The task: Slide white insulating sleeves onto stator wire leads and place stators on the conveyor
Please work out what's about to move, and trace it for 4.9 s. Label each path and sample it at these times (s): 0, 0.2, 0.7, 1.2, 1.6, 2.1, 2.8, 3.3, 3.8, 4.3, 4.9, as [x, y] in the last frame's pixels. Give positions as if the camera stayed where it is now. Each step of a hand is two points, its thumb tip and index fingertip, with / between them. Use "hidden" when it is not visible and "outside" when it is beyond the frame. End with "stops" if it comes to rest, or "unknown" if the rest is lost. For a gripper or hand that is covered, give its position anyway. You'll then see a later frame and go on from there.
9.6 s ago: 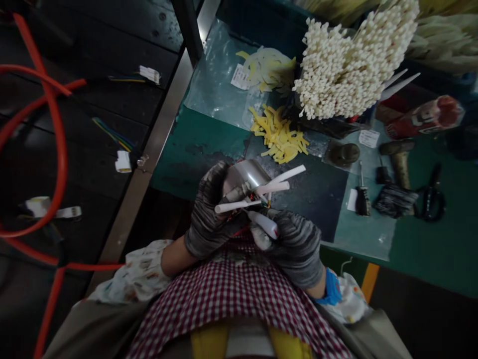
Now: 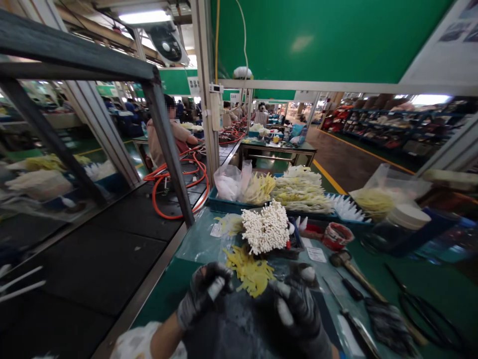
left hand: [224, 277]/[229, 280] [225, 277]/[229, 279] [225, 275]/[230, 276] [227, 278]/[231, 279] [230, 280]/[233, 281] [233, 281]/[236, 282] [232, 284]/[238, 284] [244, 291]/[244, 287] [242, 287]/[246, 288] [245, 291]/[247, 290] [245, 292]/[248, 289]
right hand: [286, 296]/[273, 286] [284, 296]/[270, 285] [284, 298]/[270, 288] [283, 299]/[269, 288] [281, 298]/[268, 288] [281, 299]/[267, 289] [280, 299]/[264, 286] [280, 297]/[268, 291] stops

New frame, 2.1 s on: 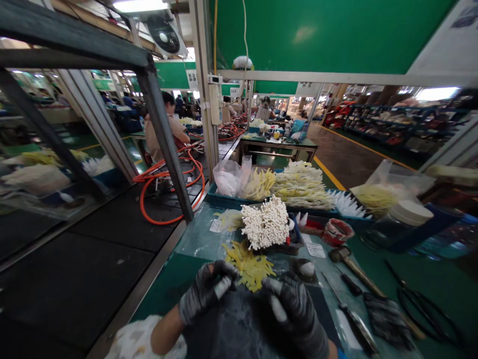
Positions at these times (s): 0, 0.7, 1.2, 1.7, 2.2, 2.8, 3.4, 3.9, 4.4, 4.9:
left hand: [232, 276]/[235, 277] [231, 280]/[238, 279] [243, 286]/[243, 282] [241, 283]/[245, 283] [244, 286]/[246, 285] [245, 287]/[247, 284] [240, 286]/[244, 285] [238, 286]/[244, 287] [240, 289]/[244, 288] [243, 290]/[246, 285]

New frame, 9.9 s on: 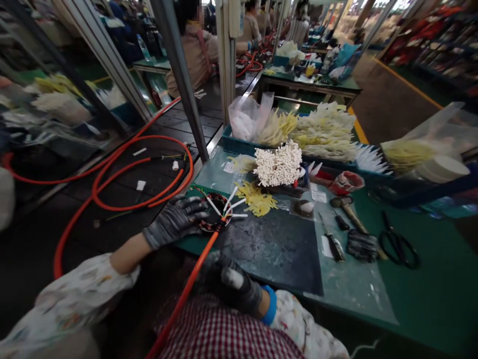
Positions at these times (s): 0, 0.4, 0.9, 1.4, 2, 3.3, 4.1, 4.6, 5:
stator with white sleeves and orange cable: [214, 213] [217, 216] [217, 222] [214, 228] [215, 227] [213, 221] stops
left hand: [201, 224]/[208, 217] [222, 231]/[222, 220] [219, 210]/[220, 194] [241, 233]/[254, 219] [241, 222]/[240, 220] [240, 193]/[242, 188] [238, 195]/[239, 193] [226, 181]/[225, 177] [205, 230]/[212, 226]

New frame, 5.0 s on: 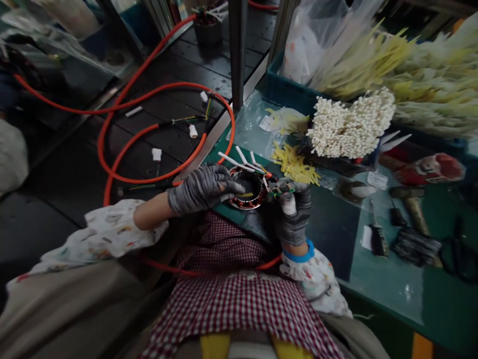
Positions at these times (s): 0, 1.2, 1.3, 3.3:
stator with white sleeves and orange cable: [246, 187] [244, 187] [244, 187] [257, 200]
black-handled awl: [377, 236] [291, 227] [285, 227] [265, 247]
short yellow sleeve: [245, 195] [248, 155] [248, 154] [264, 161]
left hand: [234, 193]/[241, 190] [251, 173]/[253, 169] [249, 172]/[252, 165] [255, 187]/[253, 174]

